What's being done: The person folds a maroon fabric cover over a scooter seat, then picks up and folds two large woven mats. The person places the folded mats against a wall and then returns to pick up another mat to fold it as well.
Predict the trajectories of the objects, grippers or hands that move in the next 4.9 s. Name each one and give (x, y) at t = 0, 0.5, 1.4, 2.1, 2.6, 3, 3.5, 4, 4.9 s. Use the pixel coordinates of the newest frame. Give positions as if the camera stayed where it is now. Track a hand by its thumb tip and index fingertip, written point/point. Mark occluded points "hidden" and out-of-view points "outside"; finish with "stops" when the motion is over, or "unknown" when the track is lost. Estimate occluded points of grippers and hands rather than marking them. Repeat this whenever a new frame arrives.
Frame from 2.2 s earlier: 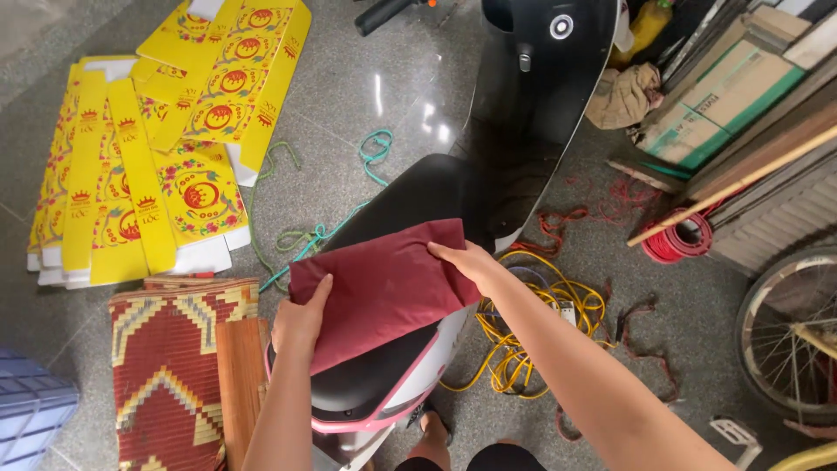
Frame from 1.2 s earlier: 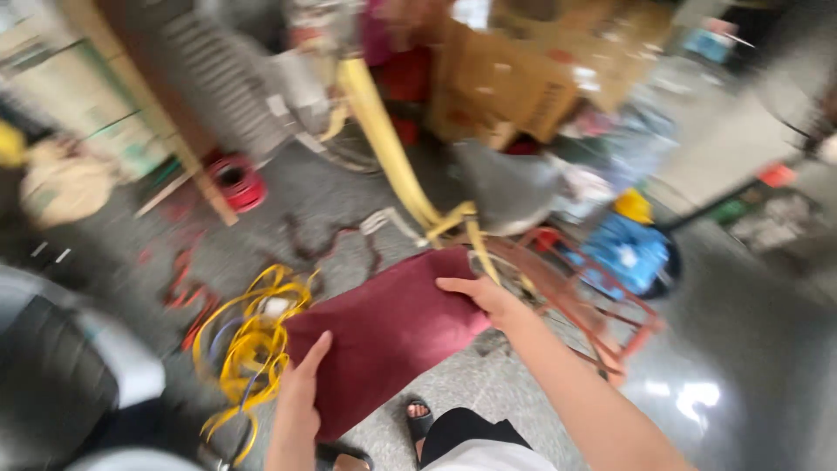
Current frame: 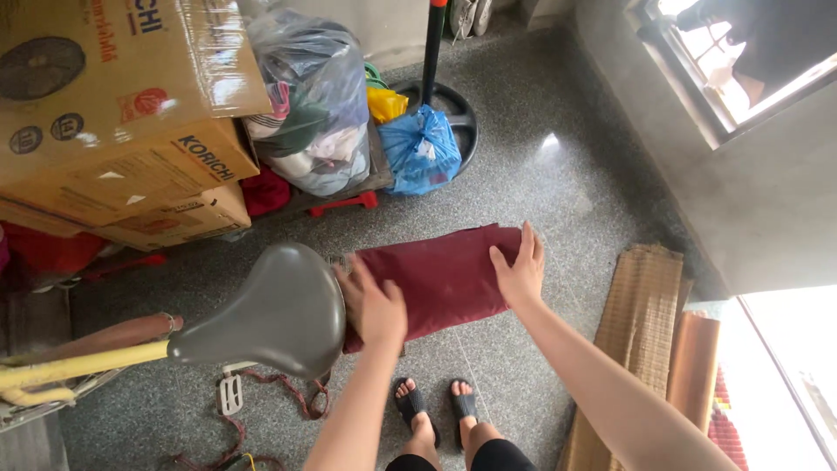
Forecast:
folded maroon fabric cover: (434, 281) (424, 295) (417, 297) (417, 308) (427, 312) (427, 312) (427, 312) hidden hidden
left hand: (392, 284)/(356, 254) (440, 294)/(435, 256) (417, 297)/(397, 262) (416, 303)/(398, 268) (432, 307)/(411, 271) (480, 341)/(470, 300) outside outside outside
right hand: (486, 251)/(522, 222) (442, 279)/(439, 245) (428, 300)/(426, 260) (426, 306)/(424, 266) (447, 310)/(447, 270) (553, 394)/(576, 355) outside outside outside

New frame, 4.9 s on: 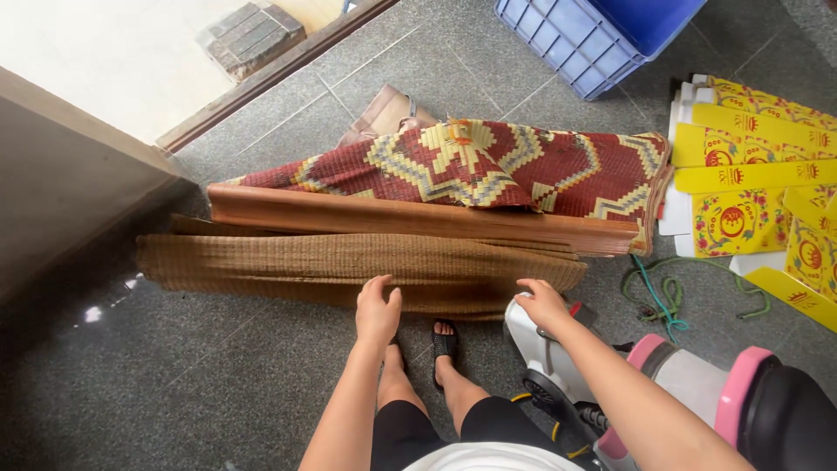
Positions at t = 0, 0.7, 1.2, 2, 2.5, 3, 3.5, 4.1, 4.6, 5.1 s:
reddish-brown bamboo slat mat: (421, 218) (421, 218) (421, 218) (421, 218) (421, 218) (416, 211) (424, 237) (422, 239) (419, 235) (418, 247)
left hand: (397, 292)/(390, 279) (389, 298)/(384, 289) (395, 297)/(390, 287) (397, 300)/(392, 293) (409, 262)/(410, 259) (415, 269)/(414, 267) (412, 255)/(403, 269) (416, 261)/(418, 263) (407, 238)/(395, 254) (408, 261)/(401, 276)
right hand: (515, 299)/(517, 284) (488, 303)/(486, 288) (507, 321)/(507, 307) (499, 313)/(499, 300) (461, 233)/(461, 217) (455, 225)/(452, 221) (463, 267)/(463, 267) (445, 205)/(446, 203) (451, 256)/(450, 253) (447, 221)/(444, 215)

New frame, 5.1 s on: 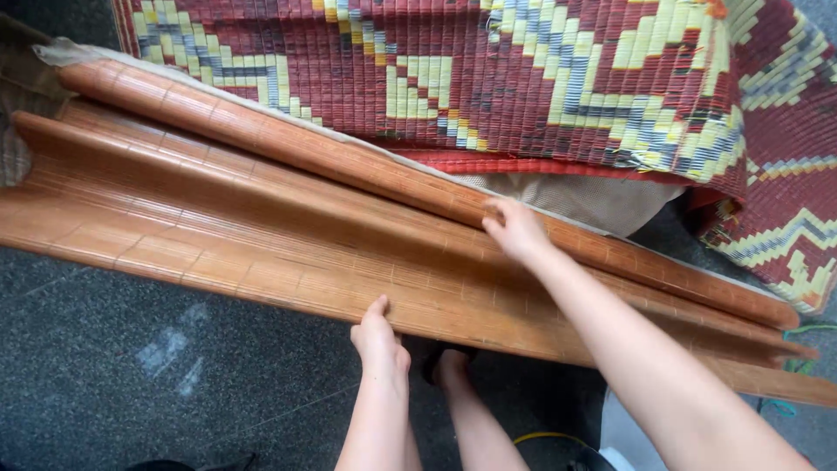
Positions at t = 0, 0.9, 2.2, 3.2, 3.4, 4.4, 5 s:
reddish-brown bamboo slat mat: (412, 262) (414, 274) (389, 268) (368, 312) (345, 336) hidden hidden
left hand: (382, 288)/(361, 310) (389, 252)/(365, 279) (370, 303)/(349, 309) (381, 362)/(382, 352) (377, 390)/(389, 383) unknown
right hand: (483, 225)/(481, 211) (468, 293)/(471, 290) (430, 329)/(431, 317) (439, 288)/(430, 282) (458, 302)/(443, 291) unknown

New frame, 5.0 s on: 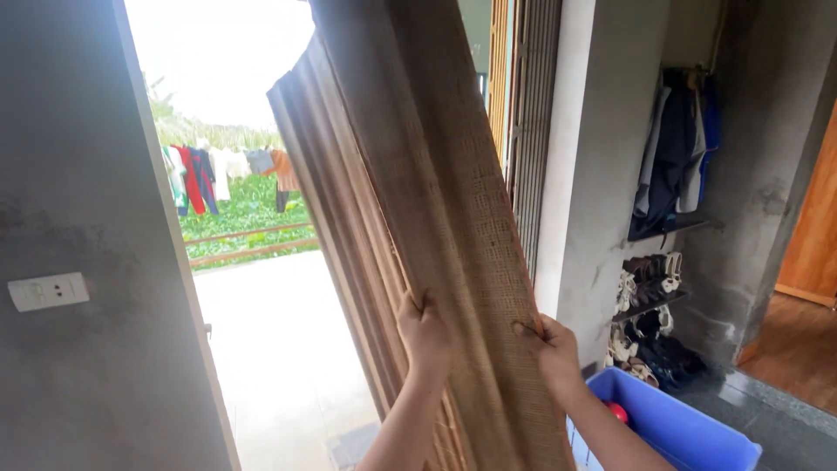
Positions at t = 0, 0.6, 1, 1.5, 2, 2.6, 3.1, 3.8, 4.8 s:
reddish-brown bamboo slat mat: (438, 288) (417, 369) (402, 375) (385, 345) (389, 346) (401, 322) (389, 314) (384, 314) (413, 332)
left hand: (430, 300)/(442, 299) (409, 412)/(409, 390) (426, 407)/(395, 362) (435, 385)/(410, 334) (466, 407)/(435, 337) (483, 346)/(475, 320) (484, 350)/(473, 332) (497, 364)/(489, 349) (508, 351)/(494, 337)
right hand: (521, 331)/(522, 336) (483, 444)/(478, 428) outside (472, 395)/(483, 379) (511, 384)/(505, 377) (579, 390)/(621, 354) (496, 380)/(510, 350) (511, 361)/(517, 350) (591, 417)/(576, 387)

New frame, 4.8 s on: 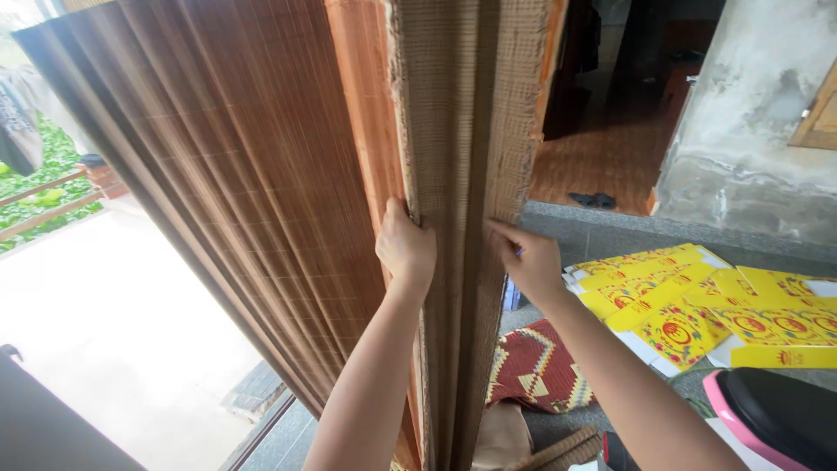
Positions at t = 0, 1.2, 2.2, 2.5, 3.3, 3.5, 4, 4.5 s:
reddish-brown bamboo slat mat: (333, 235) (344, 222) (310, 195) (300, 186) (292, 183) (288, 178) (292, 179) (307, 169)
left hand: (421, 220)/(406, 213) (485, 257)/(474, 237) outside outside outside outside outside outside
right hand: (500, 237)/(487, 221) (473, 209)/(477, 231) (475, 242)/(468, 242) (491, 235)/(485, 239) (486, 149)/(485, 169) (514, 154)/(511, 163) (519, 159)/(536, 131) (510, 148)/(502, 159)

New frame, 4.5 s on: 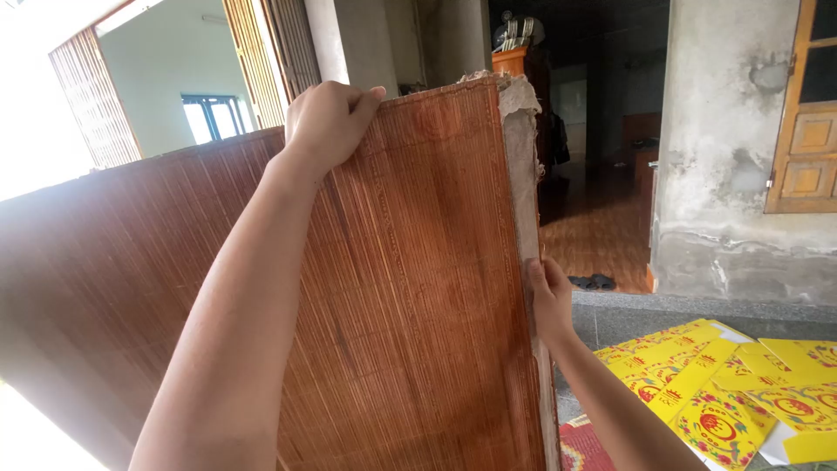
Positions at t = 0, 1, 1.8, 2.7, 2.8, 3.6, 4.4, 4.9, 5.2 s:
reddish-brown bamboo slat mat: (327, 314) (298, 319) (304, 307) (319, 298) (318, 299) (344, 307) (332, 310) (296, 320) (332, 320)
left hand: (376, 90)/(364, 138) (302, 106)/(261, 145) (438, 136)/(411, 92) (435, 103)/(431, 82) (450, 102)/(442, 75) (406, 105)/(366, 133) (385, 106)/(365, 83) (205, 128)/(212, 159) (229, 114)/(286, 129)
right hand: (533, 265)/(525, 275) (498, 241)/(507, 228) (525, 239)/(518, 239) (492, 248)/(481, 247) (492, 248)/(480, 242) (555, 245)/(559, 245) (385, 128)/(397, 103) (401, 115)/(416, 116) (399, 118)/(403, 122)

